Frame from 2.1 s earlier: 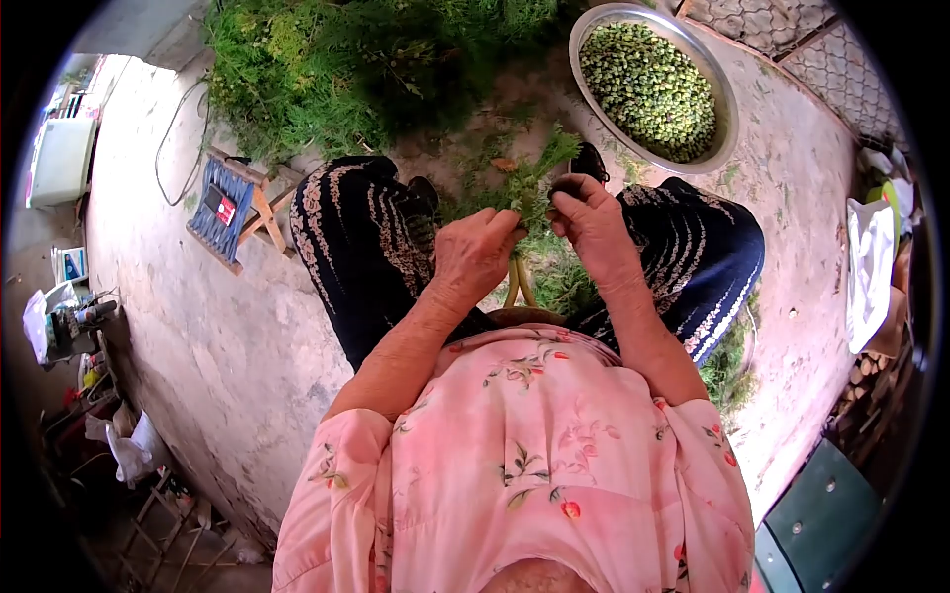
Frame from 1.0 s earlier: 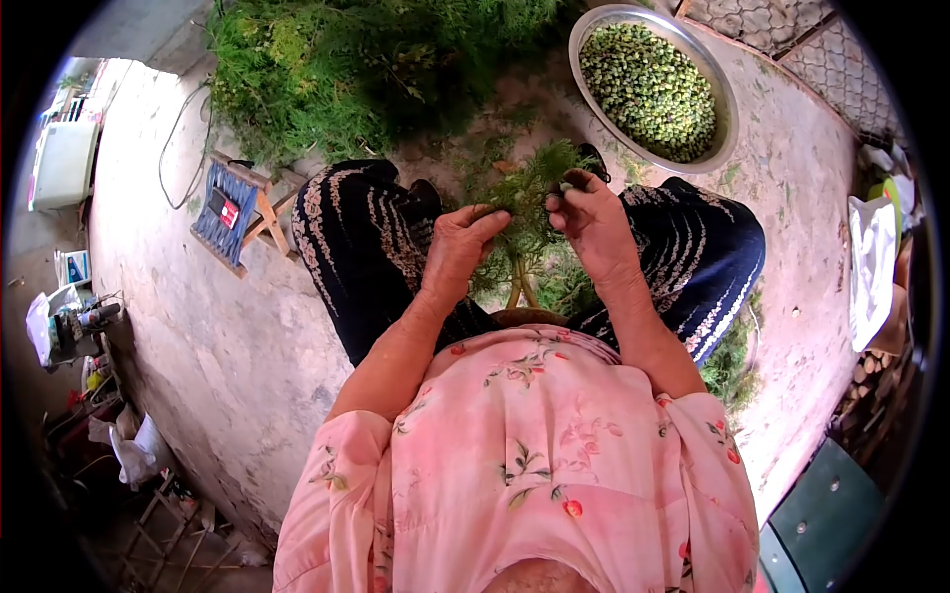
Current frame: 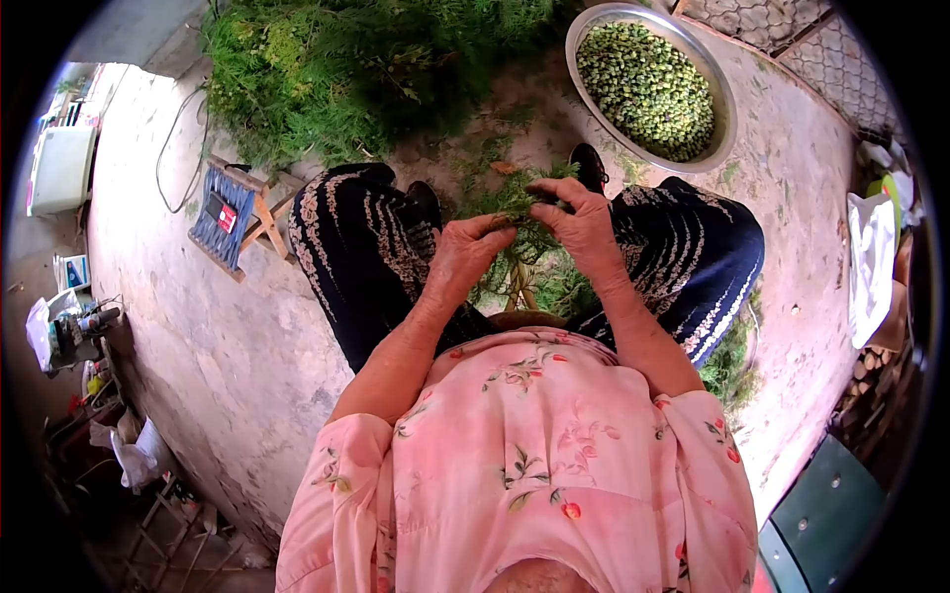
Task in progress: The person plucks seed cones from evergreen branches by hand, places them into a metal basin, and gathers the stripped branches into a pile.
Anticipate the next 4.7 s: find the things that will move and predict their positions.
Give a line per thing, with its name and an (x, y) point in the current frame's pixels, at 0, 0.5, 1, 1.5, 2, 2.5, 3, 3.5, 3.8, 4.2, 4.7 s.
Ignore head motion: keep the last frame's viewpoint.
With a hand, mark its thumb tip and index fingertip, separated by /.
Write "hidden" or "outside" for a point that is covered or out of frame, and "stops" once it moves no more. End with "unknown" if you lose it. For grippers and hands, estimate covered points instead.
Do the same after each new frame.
green evergreen sprig: (520, 208) (518, 218) (516, 226) (514, 214) (493, 192) (493, 189) (507, 215) (486, 178) (483, 176) (478, 153) (379, 88)
left hand: (511, 230)/(515, 225) (508, 233)/(511, 224) (514, 243)/(519, 235) (507, 230)/(508, 226) (496, 214)/(494, 204) (498, 219)/(496, 207) (504, 221)/(507, 220) (488, 205)/(486, 196) (484, 212)/(474, 194) (458, 203)/(457, 193) (352, 78)/(359, 80)
right hand: (540, 207)/(537, 194) (585, 172)/(578, 173) (537, 221)/(526, 207) (561, 197)/(555, 190) (526, 222)/(518, 210) (533, 204)/(529, 199) (532, 194)/(524, 197) (523, 210)/(516, 207) (548, 192)/(545, 189) (721, 108)/(712, 98) (680, 100)/(674, 96)

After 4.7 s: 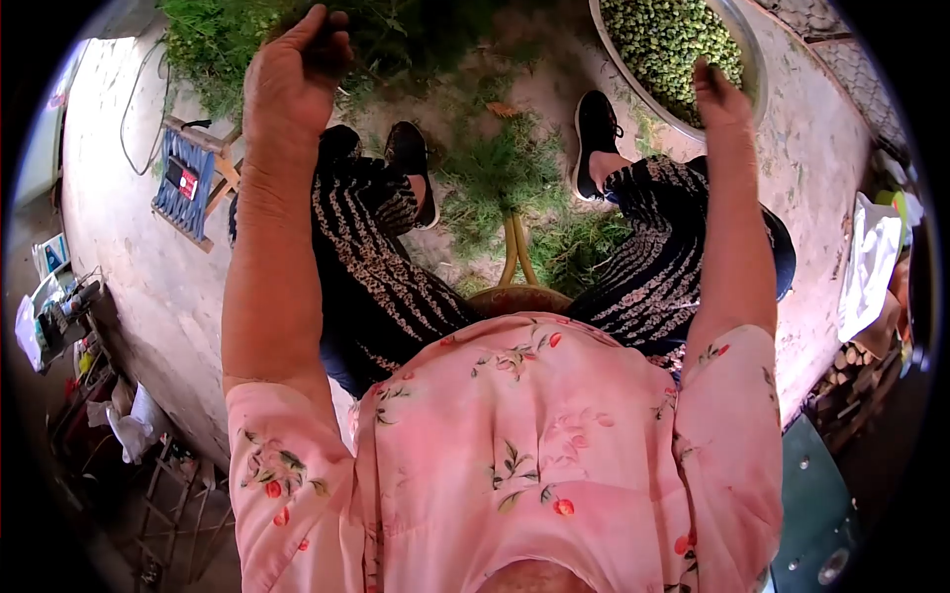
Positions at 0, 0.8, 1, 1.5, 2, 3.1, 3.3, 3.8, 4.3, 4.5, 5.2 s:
green evergreen sprig: (349, 27) (368, 7) (375, 26) (356, 27) outside hidden hidden (136, 550) (445, 106) (430, 42) (747, 104)
left hand: (311, 18)/(321, 19) (389, 15)/(388, 15) (408, 43)/(404, 51) (355, 19)/(353, 23) (334, 47)/(334, 47) (142, 316)/(143, 304) (163, 331)/(163, 324) (111, 392)/(105, 390) (487, 188)/(486, 131) (479, 160)/(481, 113) (735, 172)/(738, 148)
right hand: (723, 72)/(715, 64) (553, 132)/(553, 140) (544, 87)/(538, 93) (552, 153)/(552, 157) (536, 190)/(541, 189) (461, 173)/(463, 167) (457, 178)/(458, 168) (501, 143)/(496, 134) (766, 204)/(755, 162) (727, 209)/(716, 186) (739, 272)/(765, 212)

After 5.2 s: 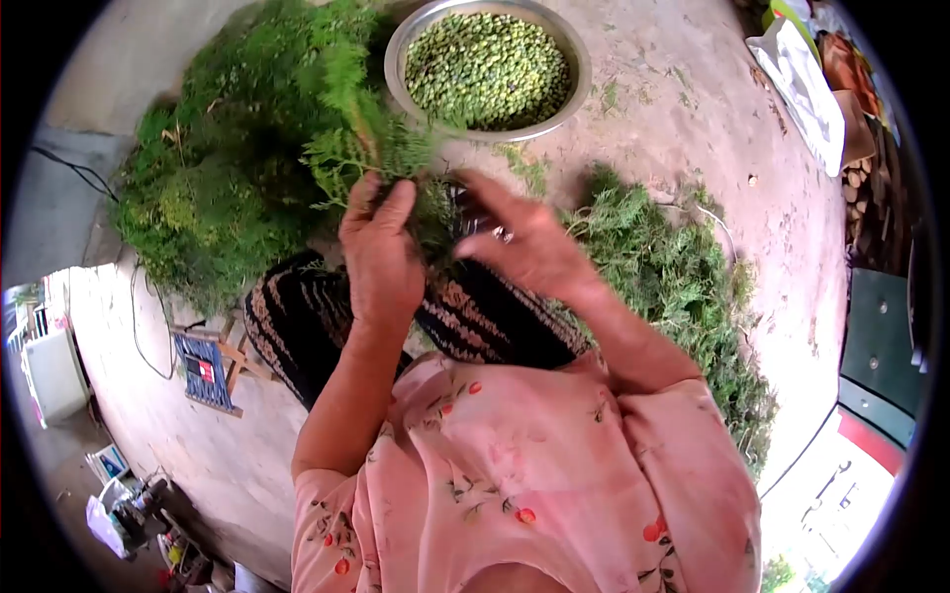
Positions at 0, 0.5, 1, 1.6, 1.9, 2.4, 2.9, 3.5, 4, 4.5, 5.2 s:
green evergreen sprig: (371, 141) (666, 153) hidden hidden hidden hidden hidden hidden hidden hidden hidden
bunch of stripped evergreen branches: (668, 282) (668, 282) (668, 282) (668, 282) (668, 282) (668, 282) (703, 249) (687, 243) (670, 209) (698, 322) (727, 227)
left hand: (399, 183)/(402, 162) (514, 94)/(501, 88) (528, 94)/(522, 90) (547, 87)/(545, 89) (552, 85)/(552, 88) (557, 79)/(551, 75) (589, 99)/(588, 96) (627, 105)/(625, 103) (629, 109)/(624, 107) (645, 119)/(645, 117) (663, 120)/(655, 118)
right hand: (467, 232)/(475, 169) (664, 188)/(660, 185) (649, 276)/(666, 263) (577, 230)/(576, 231) (561, 229)/(567, 223) (572, 156)/(586, 146) (602, 281)/(628, 268) (628, 281)/(641, 282) (567, 222)/(613, 241) (731, 404)/(742, 384) (616, 222)/(639, 198)

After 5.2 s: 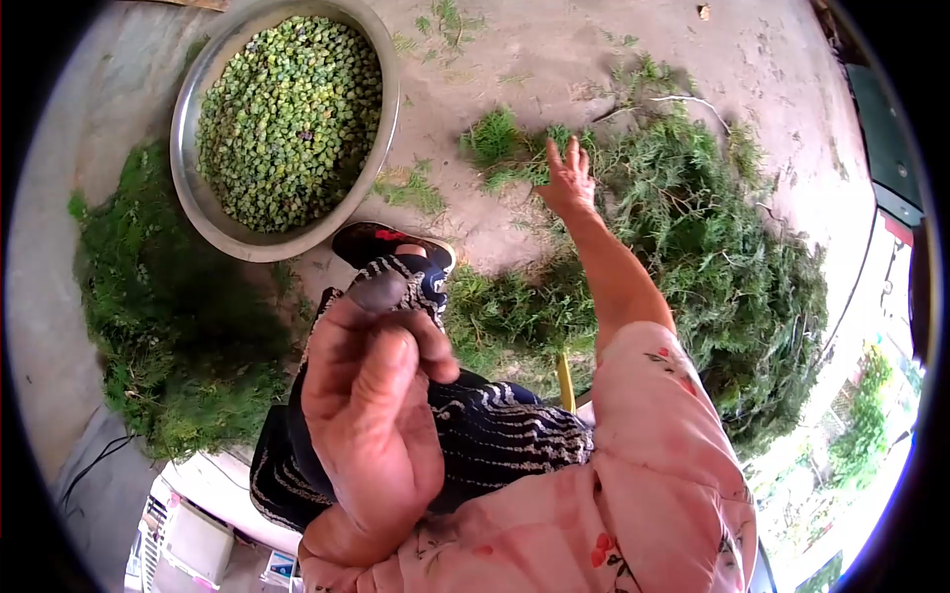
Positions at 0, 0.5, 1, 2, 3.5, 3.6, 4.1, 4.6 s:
bunch of stripped evergreen branches: (695, 259) (694, 289) (673, 296) (664, 282) (692, 299) (692, 295) (715, 297) (713, 251)
left hand: (387, 335)/(389, 281) (460, 319)/(452, 264) (458, 305)/(467, 257) (465, 317)/(478, 278) (543, 305)/(554, 268) (550, 304)/(562, 264) (558, 314)/(566, 269) (535, 310)/(519, 252)
right hand: (540, 192)/(554, 143) (665, 206)/(683, 180) (561, 334)/(551, 292) (493, 329)/(470, 310) (580, 339)/(588, 293) (578, 332)/(593, 286) (735, 364)/(750, 336) (686, 170)/(705, 140)

